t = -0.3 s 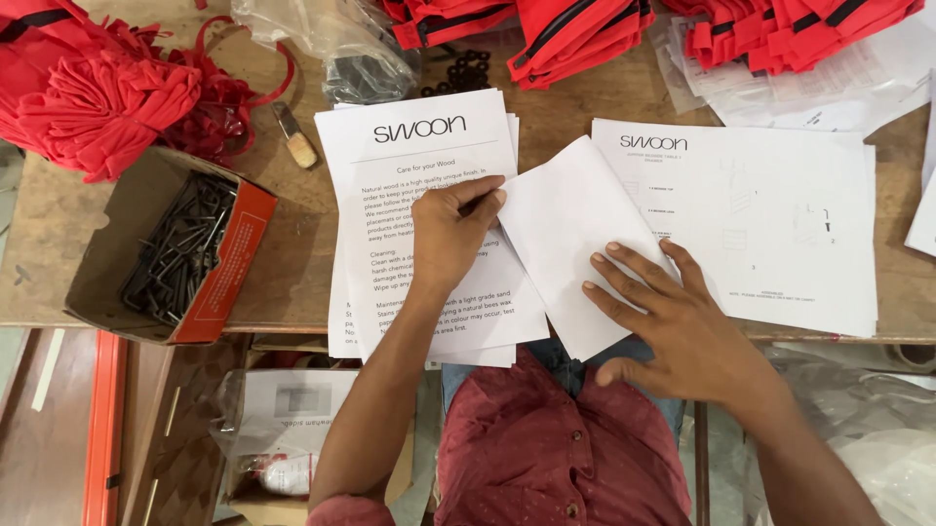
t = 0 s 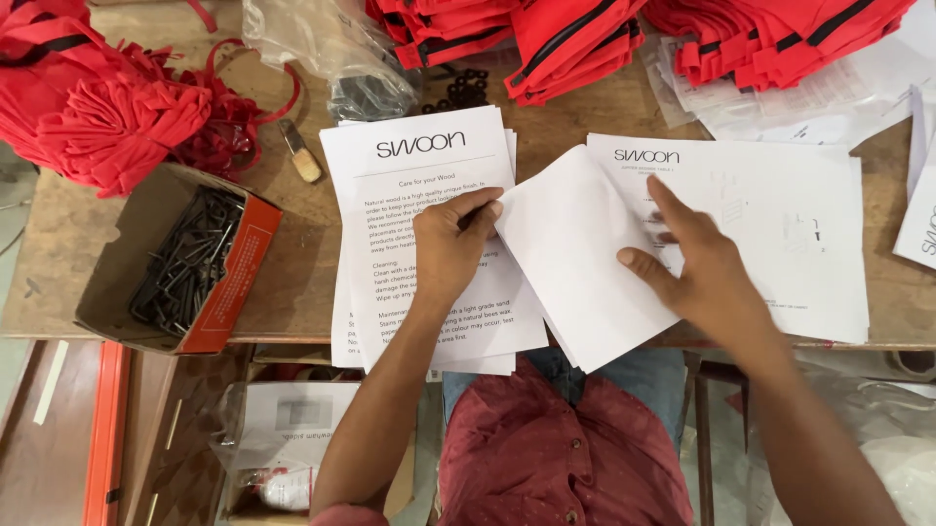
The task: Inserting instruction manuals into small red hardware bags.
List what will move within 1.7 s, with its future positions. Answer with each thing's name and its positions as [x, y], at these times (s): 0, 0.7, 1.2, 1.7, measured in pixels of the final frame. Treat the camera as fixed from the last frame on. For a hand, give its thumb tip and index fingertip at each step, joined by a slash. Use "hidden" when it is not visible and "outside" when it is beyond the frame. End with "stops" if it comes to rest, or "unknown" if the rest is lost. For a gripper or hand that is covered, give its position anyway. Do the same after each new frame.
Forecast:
folded white instruction manual: [585, 257] [637, 203] [634, 258] [627, 257]
left hand: [497, 205]/[498, 188] [533, 204]/[587, 163] [538, 192]/[563, 164] [541, 194]/[556, 174]
right hand: [623, 260]/[655, 184] [635, 230]/[657, 169] [650, 240]/[670, 182] [644, 231]/[645, 168]

